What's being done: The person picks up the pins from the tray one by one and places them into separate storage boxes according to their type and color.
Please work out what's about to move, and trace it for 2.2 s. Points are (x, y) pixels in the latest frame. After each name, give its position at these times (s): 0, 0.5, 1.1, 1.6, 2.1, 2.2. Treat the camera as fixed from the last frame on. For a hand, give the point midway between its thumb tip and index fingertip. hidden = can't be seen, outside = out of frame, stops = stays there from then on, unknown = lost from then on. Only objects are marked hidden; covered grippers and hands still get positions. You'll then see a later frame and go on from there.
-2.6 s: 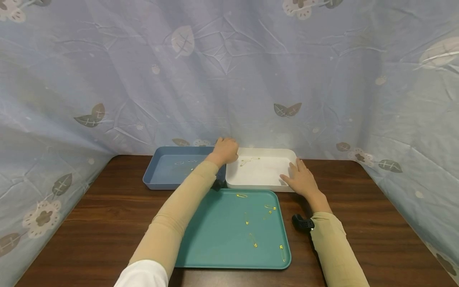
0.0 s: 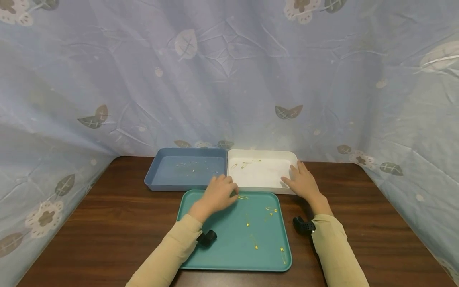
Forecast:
left hand: (237, 194) (239, 199) stops

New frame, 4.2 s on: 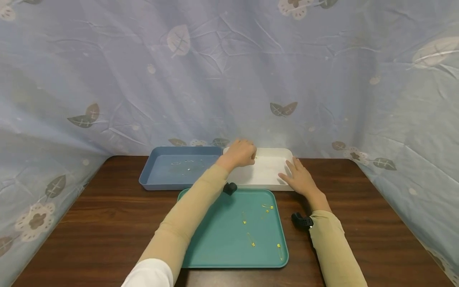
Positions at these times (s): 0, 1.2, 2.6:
left hand: (251, 160) (265, 153) unknown

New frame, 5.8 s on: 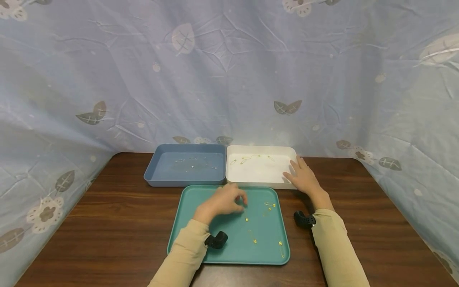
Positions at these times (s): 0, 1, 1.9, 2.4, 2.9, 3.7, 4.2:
gold safety pin: (246, 215) (250, 213) (250, 206) (251, 196) (254, 179) (264, 162) hidden
left hand: (244, 208) (244, 212) (243, 207) (245, 197) (247, 182) (259, 161) unknown

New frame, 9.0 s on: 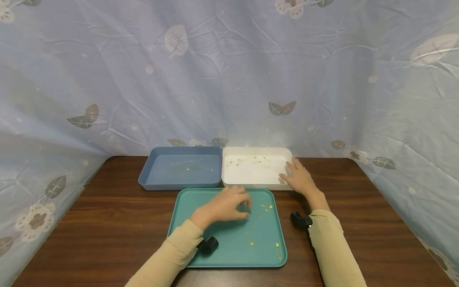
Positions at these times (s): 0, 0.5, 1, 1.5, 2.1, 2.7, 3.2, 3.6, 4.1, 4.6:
gold safety pin: (250, 238) (250, 238) (251, 239) (254, 237) (253, 230) (251, 216) (249, 202) (251, 188) (250, 174) (251, 165)
left hand: (248, 212) (249, 229) (246, 234) (246, 234) (244, 226) (242, 212) (242, 199) (244, 186) (244, 173) (246, 165)

